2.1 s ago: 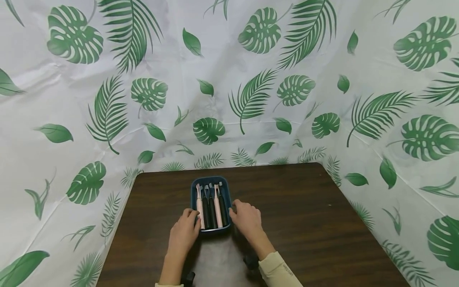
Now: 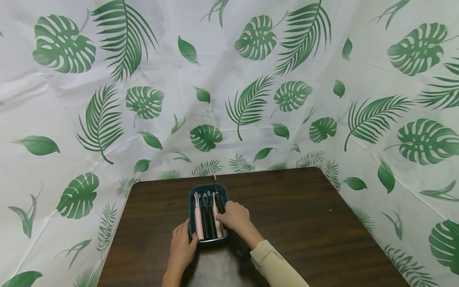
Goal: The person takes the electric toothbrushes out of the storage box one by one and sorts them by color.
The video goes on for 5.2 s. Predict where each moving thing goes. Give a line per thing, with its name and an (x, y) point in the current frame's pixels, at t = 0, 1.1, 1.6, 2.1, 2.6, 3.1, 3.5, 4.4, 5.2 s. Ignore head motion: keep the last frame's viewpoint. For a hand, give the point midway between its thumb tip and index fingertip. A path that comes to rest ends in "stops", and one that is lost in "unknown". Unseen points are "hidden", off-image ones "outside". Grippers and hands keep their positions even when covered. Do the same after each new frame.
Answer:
black electric toothbrush: (219, 200) (239, 179) stops
right hand: (225, 217) (241, 189) (243, 187) (245, 186) (245, 187) (247, 194) (242, 195) (220, 204) (214, 210)

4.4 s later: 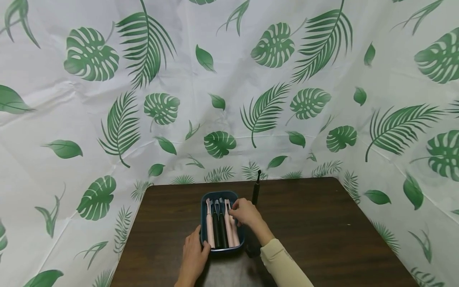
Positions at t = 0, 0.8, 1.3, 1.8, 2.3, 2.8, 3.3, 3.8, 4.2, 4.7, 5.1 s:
black electric toothbrush: (222, 226) (222, 226) (222, 227) (222, 227) (222, 223) (221, 220) (222, 214) (230, 202) (241, 196) (250, 197) (256, 196)
right hand: (233, 211) (226, 218) (223, 219) (224, 219) (222, 215) (222, 212) (223, 203) (233, 192) (243, 187) (254, 188) (260, 189)

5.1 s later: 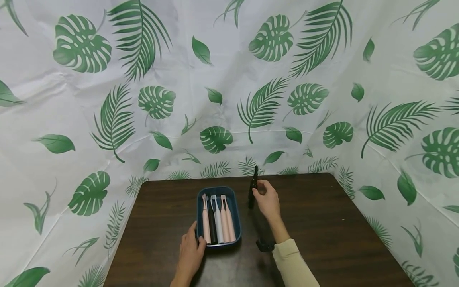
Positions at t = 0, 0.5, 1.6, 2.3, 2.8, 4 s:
right hand: (257, 185) (258, 187) (256, 188) (257, 191) (260, 198) (223, 209)

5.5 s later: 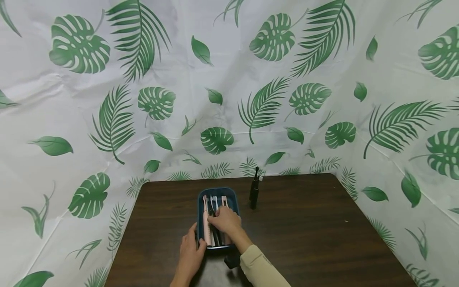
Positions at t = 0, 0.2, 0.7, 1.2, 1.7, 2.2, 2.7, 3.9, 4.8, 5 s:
black electric toothbrush: (212, 222) (214, 219) (216, 215) (218, 206) (227, 200) (241, 195) (251, 196) (257, 201) stops
right hand: (215, 219) (216, 216) (217, 210) (220, 202) (229, 195) (242, 192) (254, 194) (260, 202) stops

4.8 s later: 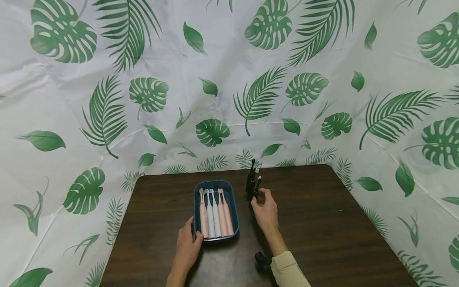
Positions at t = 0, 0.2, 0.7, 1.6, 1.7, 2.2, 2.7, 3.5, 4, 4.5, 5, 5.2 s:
pink electric toothbrush: (203, 214) (203, 214) (203, 214) (203, 214) (203, 214) (203, 214) (203, 214) (203, 212) (207, 206) (218, 198) (231, 194) (238, 191)
right hand: (257, 195) (257, 195) (260, 196) (237, 204) (234, 205) (213, 211) (206, 214) (205, 220) (210, 211) (221, 204) (233, 199) (240, 197)

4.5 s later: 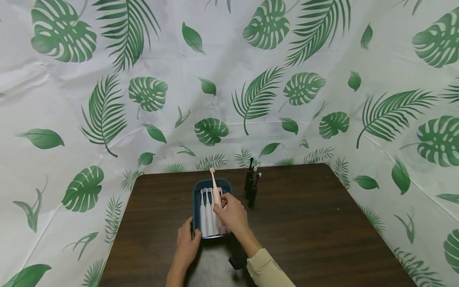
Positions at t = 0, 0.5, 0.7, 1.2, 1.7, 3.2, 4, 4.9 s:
pink electric toothbrush: (217, 197) (229, 192) (236, 190) (253, 189) (265, 186) (265, 177) stops
right hand: (219, 202) (231, 197) (238, 195) (254, 195) (266, 192) (267, 180) stops

